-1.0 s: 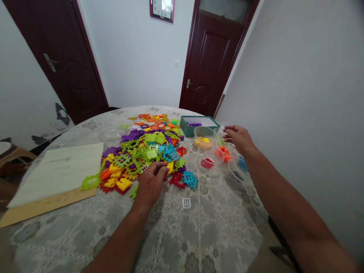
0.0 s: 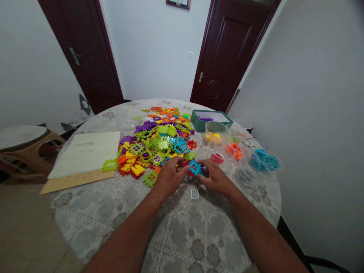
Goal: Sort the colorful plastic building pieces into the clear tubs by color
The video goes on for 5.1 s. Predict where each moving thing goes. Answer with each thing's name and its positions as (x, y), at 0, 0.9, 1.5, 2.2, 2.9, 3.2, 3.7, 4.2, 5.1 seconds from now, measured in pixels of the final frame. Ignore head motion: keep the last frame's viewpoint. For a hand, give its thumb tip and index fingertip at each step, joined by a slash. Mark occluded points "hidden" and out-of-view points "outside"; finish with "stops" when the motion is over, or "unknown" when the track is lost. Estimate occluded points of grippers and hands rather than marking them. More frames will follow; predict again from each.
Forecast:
blue square gear piece: (195, 168) (192, 171) (191, 176) (197, 165) (185, 166) (174, 158) (172, 158) (170, 157) (165, 158)
lime green square lattice piece: (191, 155) (191, 155) (191, 155) (191, 155) (191, 155) (191, 155) (190, 161) (193, 161) (187, 163)
left hand: (188, 166)/(186, 161) (186, 170)/(187, 166) (188, 172)/(190, 172) (182, 162)/(183, 170) (189, 168)/(186, 164) (173, 161)/(172, 155) (171, 160)/(168, 154) (170, 157)/(168, 153) (168, 156)/(166, 154)
right hand: (200, 176)/(196, 164) (195, 179)/(190, 163) (194, 175)/(190, 170) (195, 169)/(195, 160) (190, 178)/(188, 160) (198, 165)/(195, 153) (196, 168)/(192, 163) (200, 164)/(200, 163) (190, 162)/(189, 159)

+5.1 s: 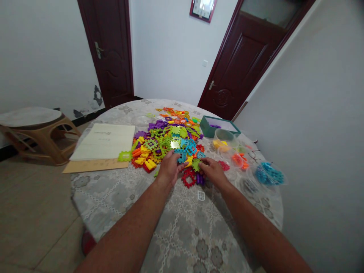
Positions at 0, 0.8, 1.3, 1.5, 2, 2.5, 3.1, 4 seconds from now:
lime green square lattice piece: (197, 165) (216, 163) (253, 137) (250, 140) hidden hidden hidden hidden
purple ribbed piece: (200, 179) (200, 179) (200, 179) (200, 179) (200, 179) (201, 179) (227, 129) hidden
left hand: (182, 155)/(180, 153) (178, 153)/(176, 151) (175, 151)/(176, 149) (176, 151)/(176, 148) (179, 151)/(179, 150) (180, 150)/(179, 149) (174, 149)/(175, 149) (175, 152)/(175, 148)
right hand: (199, 164)/(198, 161) (216, 161)/(217, 163) (249, 139)/(251, 137) (250, 135)/(250, 137) (241, 145)/(237, 143) (200, 184)/(200, 177) (226, 133)/(225, 130) (202, 159)/(202, 151)

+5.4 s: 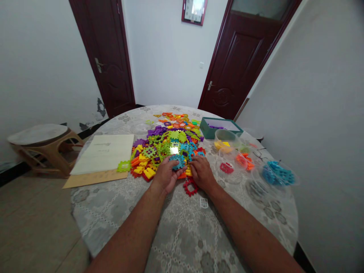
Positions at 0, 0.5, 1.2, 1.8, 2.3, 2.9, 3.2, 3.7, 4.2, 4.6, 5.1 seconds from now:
blue square gear piece: (177, 162) (179, 165) (178, 165) (177, 165) (183, 162) (189, 164) (243, 153) (283, 165) (280, 167) (285, 169) (283, 169)
blue lattice gear piece: (191, 154) (180, 162) (180, 163) (178, 163) (184, 160) (190, 162) (242, 151) (284, 163) (281, 166) (286, 169) (284, 168)
small light blue gear piece: (200, 155) (200, 155) (201, 157) (198, 157) (188, 157) (194, 159) (245, 149) (287, 161) (282, 165) (287, 167) (285, 166)
left hand: (180, 163)/(178, 156) (185, 161)/(182, 157) (178, 160)/(176, 154) (179, 164)/(176, 154) (188, 159)/(184, 151) (195, 166)/(190, 159) (188, 155)/(187, 153) (193, 161)/(190, 158) (188, 159)/(187, 157) (175, 154)/(176, 152) (177, 155)/(176, 153)
right hand: (192, 165)/(187, 164) (185, 180)/(179, 179) (199, 162)/(200, 158) (202, 157)/(204, 154) (186, 163)/(189, 159) (189, 164)/(190, 158) (241, 154)/(242, 146) (289, 164)/(288, 155) (290, 167)/(287, 162) (290, 167)/(292, 163) (304, 168)/(298, 163)

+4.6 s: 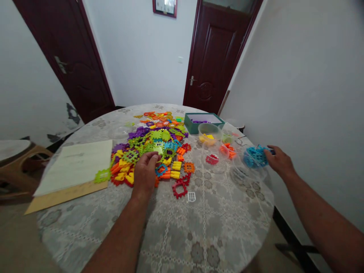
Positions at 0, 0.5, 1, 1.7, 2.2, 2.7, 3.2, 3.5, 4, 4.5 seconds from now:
orange square lattice piece: (189, 168) (189, 168) (189, 168) (193, 169) (192, 169) (186, 172) (162, 163) (162, 164) (179, 164) (207, 146)
left hand: (155, 156)/(157, 154) (157, 156)/(157, 154) (172, 167)/(173, 166) (184, 195)/(187, 178) (183, 193)/(182, 183) (185, 168)/(185, 168) (164, 161)/(162, 158) (164, 162)/(162, 159) (180, 168)/(181, 162) (172, 162)/(173, 162)
right hand: (263, 150)/(265, 146) (274, 150)/(269, 146) (197, 177)/(188, 171) (190, 173)/(191, 164) (195, 168)/(194, 171) (189, 174)/(183, 171) (177, 178)/(174, 166) (178, 177)/(177, 170) (186, 168)/(185, 169) (215, 149)/(214, 150)

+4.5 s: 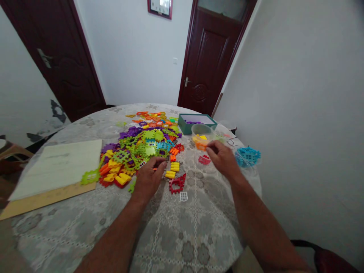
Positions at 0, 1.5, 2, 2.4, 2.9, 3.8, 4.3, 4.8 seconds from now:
yellow ribbed piece: (170, 174) (174, 169) (181, 168) (182, 170) (180, 170) (181, 173) (180, 175) (228, 142)
orange ribbed piece: hidden hidden (158, 173) (162, 170) (169, 166) (173, 167) (171, 168) (220, 141)
blue open frame piece: hidden hidden hidden hidden (161, 166) (172, 177) (171, 178) (167, 170)
left hand: (166, 163)/(166, 162) (174, 175)/(172, 168) (156, 178)/(157, 169) (163, 174)/(163, 168) (165, 167)/(167, 163) (174, 170)/(175, 168) (175, 171)/(175, 169) (168, 167)/(167, 160)
right hand: (208, 149)/(207, 150) (176, 166)/(173, 164) (180, 163)/(179, 160) (180, 163)/(177, 164) (178, 163)/(176, 163) (178, 168)/(175, 164) (175, 170)/(173, 169) (224, 143)/(221, 140)

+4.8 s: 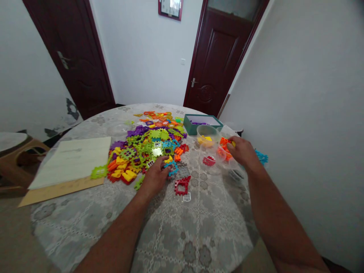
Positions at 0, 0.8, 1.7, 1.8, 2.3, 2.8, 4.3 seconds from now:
yellow ribbed piece: (233, 144) hidden (208, 139) stops
blue open frame piece: (171, 168) (171, 166) (200, 169) (216, 160) (253, 156) (254, 156) hidden
left hand: (172, 166)/(170, 159) (171, 167)/(173, 161) (182, 173)/(183, 169) (181, 171)/(180, 168) (172, 166)/(172, 166) (170, 170)/(172, 169) (168, 172)/(170, 174)

